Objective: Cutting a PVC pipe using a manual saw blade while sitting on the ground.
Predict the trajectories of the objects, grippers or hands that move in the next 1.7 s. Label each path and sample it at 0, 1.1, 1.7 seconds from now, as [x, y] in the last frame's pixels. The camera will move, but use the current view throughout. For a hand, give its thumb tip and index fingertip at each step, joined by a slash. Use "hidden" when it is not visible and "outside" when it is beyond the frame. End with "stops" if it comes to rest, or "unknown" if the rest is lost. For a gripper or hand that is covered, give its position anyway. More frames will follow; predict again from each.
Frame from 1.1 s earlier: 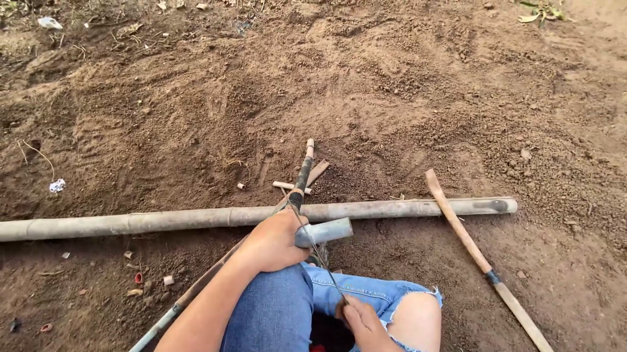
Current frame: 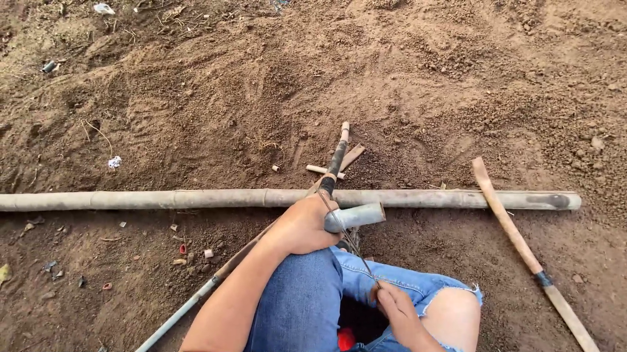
right hand: [380, 292]/[372, 302] [381, 290]/[374, 304] [370, 281]/[363, 297]

